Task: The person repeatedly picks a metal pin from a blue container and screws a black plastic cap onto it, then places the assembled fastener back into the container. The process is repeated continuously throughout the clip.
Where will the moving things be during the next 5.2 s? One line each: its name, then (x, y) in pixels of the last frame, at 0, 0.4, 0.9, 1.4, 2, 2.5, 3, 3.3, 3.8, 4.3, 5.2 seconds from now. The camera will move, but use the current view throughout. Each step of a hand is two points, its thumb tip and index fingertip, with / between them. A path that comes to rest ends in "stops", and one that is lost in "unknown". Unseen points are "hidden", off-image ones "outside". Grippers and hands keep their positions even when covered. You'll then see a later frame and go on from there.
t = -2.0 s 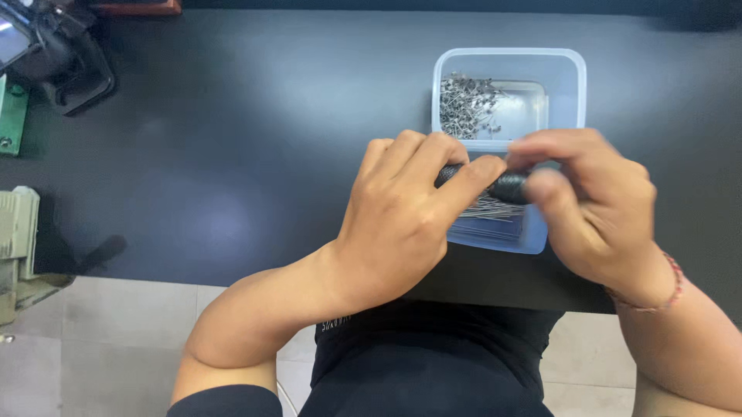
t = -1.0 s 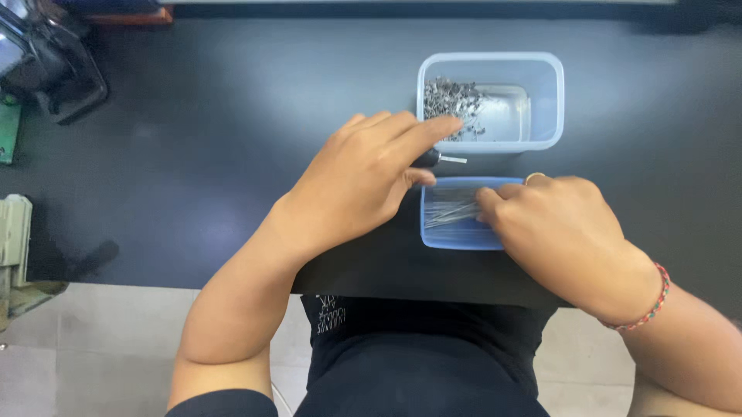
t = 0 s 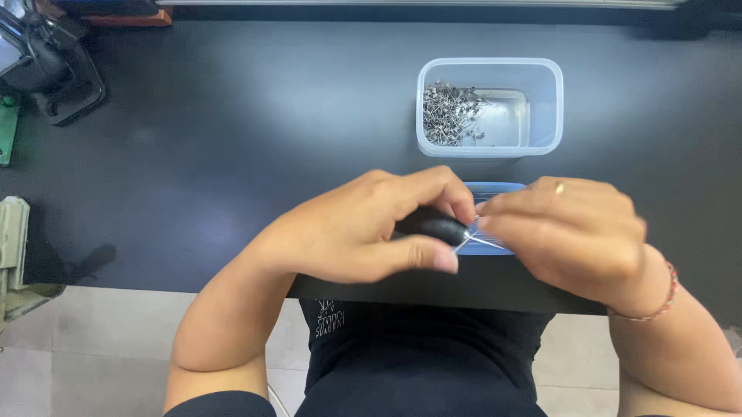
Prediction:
black-handled tool with metal rod: (436, 226) (450, 222) (447, 182) (450, 185) (439, 190) (440, 185) (439, 188) (427, 178) (429, 174) (426, 144) (445, 226)
black oval cap: hidden hidden (518, 193) (489, 183) (508, 193) (509, 193) (509, 195) (500, 186) (497, 184) (532, 170) (547, 183)
thin metal pin: (471, 234) (489, 204) (454, 164) (461, 168) (477, 235) (471, 225) (476, 217) (466, 191) hidden hidden hidden
left hand: (455, 261)/(466, 222) (465, 246)/(482, 221) (443, 181)/(454, 172) (443, 180)/(460, 170) (437, 174)/(488, 177) (427, 178)/(492, 176) (439, 175)/(496, 174) (447, 174)/(476, 172) (424, 178)/(476, 164) (426, 166)/(467, 92) (467, 255)/(476, 221)
right hand: (510, 221)/(491, 234) (499, 185)/(500, 202) (504, 208)/(513, 197) (497, 197)/(498, 175) (529, 154)/(518, 249) (523, 150)/(527, 242) (529, 152)/(521, 247) (499, 207)/(514, 170) (481, 223)/(498, 165) (505, 176)/(537, 163) (485, 217)/(486, 217)

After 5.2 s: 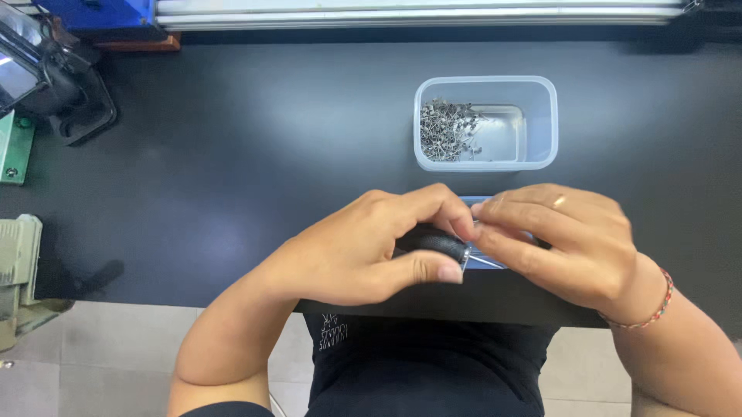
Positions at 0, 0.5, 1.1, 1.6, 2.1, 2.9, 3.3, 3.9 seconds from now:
black-handled tool with metal rod: (436, 242) (446, 232) (437, 196) (440, 207) (419, 197) (452, 207) (449, 206) (458, 208)
black oval cap: (537, 198) (546, 205) (500, 194) (481, 204) (487, 204) (494, 206) stops
thin metal pin: (475, 229) (482, 205) (446, 175) (454, 204) (466, 218) (462, 205) (466, 192) (468, 202)
left hand: (457, 270)/(467, 236) (460, 254)/(480, 228) (435, 196)/(446, 180) (442, 208)/(450, 196) (417, 188)/(457, 188) (443, 189)/(480, 158) (444, 190)/(469, 154) (438, 184)/(478, 150)
right hand: (476, 231)/(477, 232) (499, 204)/(483, 209) (509, 207)/(506, 188) (511, 224)/(481, 214) (517, 192)/(491, 162) (525, 185)/(512, 257) (494, 220)/(505, 184) (479, 227)/(497, 189)

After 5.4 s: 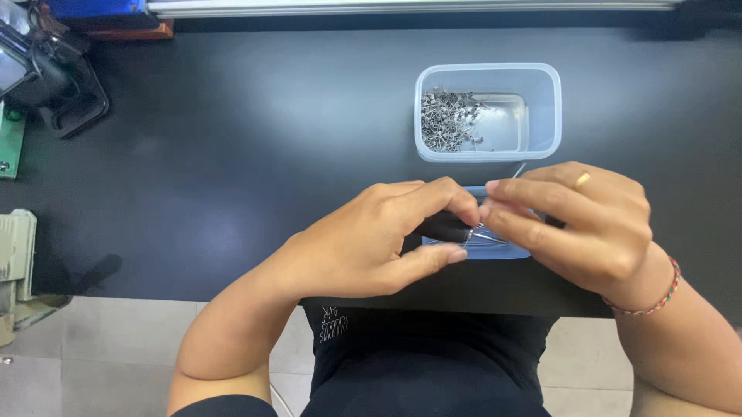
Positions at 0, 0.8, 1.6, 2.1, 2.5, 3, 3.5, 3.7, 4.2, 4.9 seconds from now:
black-handled tool with metal rod: (445, 228) (438, 189) (441, 200) (451, 203) (419, 188) (421, 187) (426, 192) (463, 200) (436, 188) (444, 193)
black oval cap: hidden (499, 188) (492, 198) (498, 201) (490, 197) (488, 196) (490, 202) (503, 200) (537, 184) (532, 197)
thin metal pin: (494, 204) (445, 174) (464, 181) (464, 199) hidden hidden hidden (473, 197) (467, 186) (471, 187)
left hand: (457, 252)/(473, 224) (431, 184)/(441, 179) (447, 204)/(448, 184) (435, 192)/(470, 161) (420, 190)/(462, 182) (403, 192)/(459, 180) (419, 187)/(468, 182) (435, 177)/(480, 142) (458, 212)/(471, 128) (458, 206)/(468, 148)
right hand: (490, 203)/(493, 216) (503, 208)/(513, 166) (494, 214)/(484, 178) (492, 215)/(510, 180) (497, 235)/(517, 164) (491, 232)/(518, 165) (517, 188)/(499, 166) (484, 221)/(505, 180) (508, 190)/(508, 160) (490, 194)/(488, 186)

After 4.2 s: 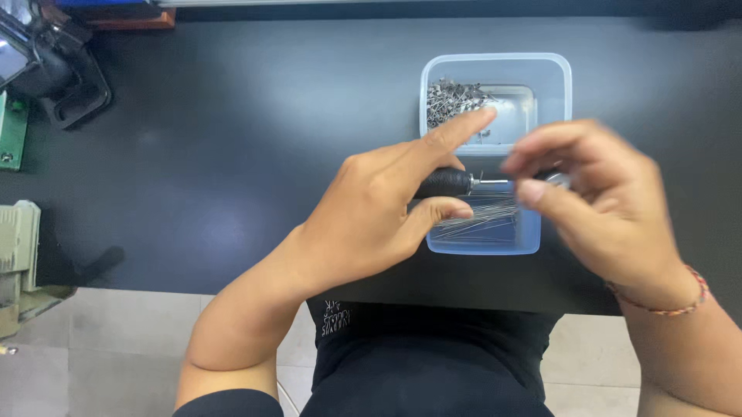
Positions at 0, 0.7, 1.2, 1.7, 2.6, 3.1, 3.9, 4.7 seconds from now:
black-handled tool with metal rod: (445, 183) (453, 188) (418, 144) (444, 228) (445, 183) (447, 186) (434, 183) (479, 199)
black oval cap: (550, 180) (544, 193) hidden hidden (513, 181) (485, 184) (501, 192) (515, 197)
thin metal pin: hidden hidden hidden (494, 211) (455, 170) (457, 179) (480, 211) hidden
left hand: (467, 207)/(483, 121) (467, 201)/(480, 142) (412, 147)/(439, 105) (466, 258)/(472, 220) (443, 189)/(454, 170) (443, 188)/(456, 169) (433, 178)/(473, 174) (455, 181)/(506, 171)
right hand: (519, 186)/(519, 154) (501, 190)/(498, 181) (514, 220)/(505, 236) (508, 228)/(494, 230) (510, 198)/(517, 160) (500, 191)/(497, 177) (523, 209)/(526, 146) (541, 161)/(528, 245)

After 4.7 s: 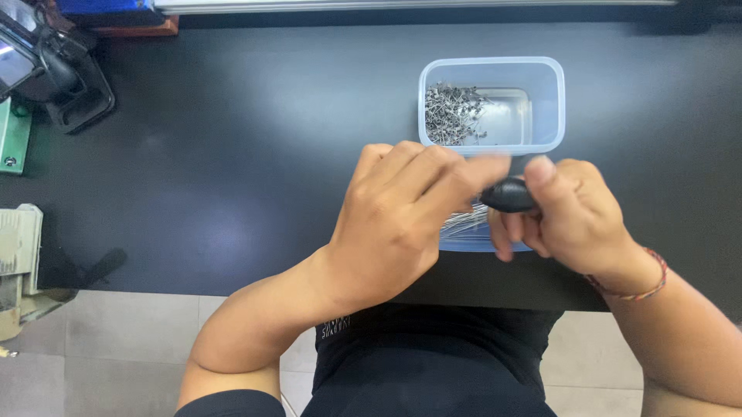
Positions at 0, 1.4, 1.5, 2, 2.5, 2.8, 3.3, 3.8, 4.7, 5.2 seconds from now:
black-handled tool with metal rod: (475, 196) (404, 117) (409, 116) (436, 162) (445, 231) (449, 218) (450, 195) (450, 187) (420, 178) (424, 181)
black oval cap: (510, 195) (544, 185) hidden hidden hidden hidden (567, 183) (484, 187) (493, 185) (496, 190)
thin metal pin: hidden hidden hidden hidden (493, 213) (493, 199) (462, 167) (458, 177) (465, 191) (469, 197)
left hand: (452, 178)/(501, 168) (394, 125)/(425, 59) (400, 122)/(429, 62) (444, 176)/(464, 125) (469, 266)/(479, 228) (466, 242)/(480, 216) (453, 204)/(465, 183) (448, 186)/(454, 173) (430, 171)/(463, 166) (429, 178)/(466, 171)
right hand: (534, 159)/(523, 242) (505, 189)/(512, 186) (468, 229)/(488, 221) (509, 216)/(514, 228) (489, 225)/(488, 225) (487, 213)/(484, 210) (515, 181)/(527, 151) (493, 205)/(494, 183) (490, 220)/(513, 167) (487, 225)/(508, 173)

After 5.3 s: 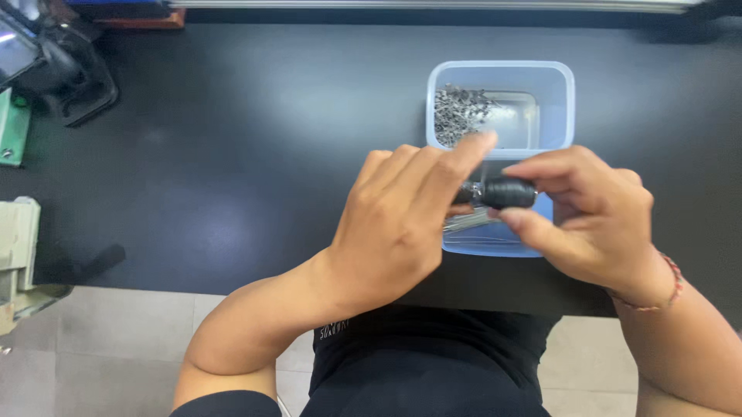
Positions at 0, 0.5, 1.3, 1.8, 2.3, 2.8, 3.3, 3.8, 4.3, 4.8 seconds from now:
black-handled tool with metal rod: (466, 193) (467, 196) (446, 171) (420, 118) (460, 237) (461, 222) (466, 194) (459, 189) (469, 199) (475, 193)
black oval cap: (509, 192) (511, 195) (522, 182) hidden hidden hidden (572, 193) (496, 187) (511, 195) (513, 194)
thin metal pin: hidden hidden hidden hidden (514, 210) (511, 201) (477, 167) (469, 176) (482, 194) (488, 174)
left hand: (462, 182)/(485, 137) (458, 181)/(488, 145) (459, 203)/(498, 97) (407, 118)/(463, 116) (478, 261)/(485, 233) (481, 250)/(487, 219) (465, 201)/(480, 179) (456, 187)/(468, 174) (475, 195)/(478, 184) (475, 186)/(493, 130)
right hand: (501, 209)/(515, 174) (509, 209)/(518, 176) (500, 195)/(515, 174) (527, 224)/(516, 242) (522, 227)/(497, 229) (507, 202)/(498, 213) (534, 209)/(531, 168) (509, 205)/(510, 182) (518, 194)/(504, 209) (509, 211)/(518, 175)

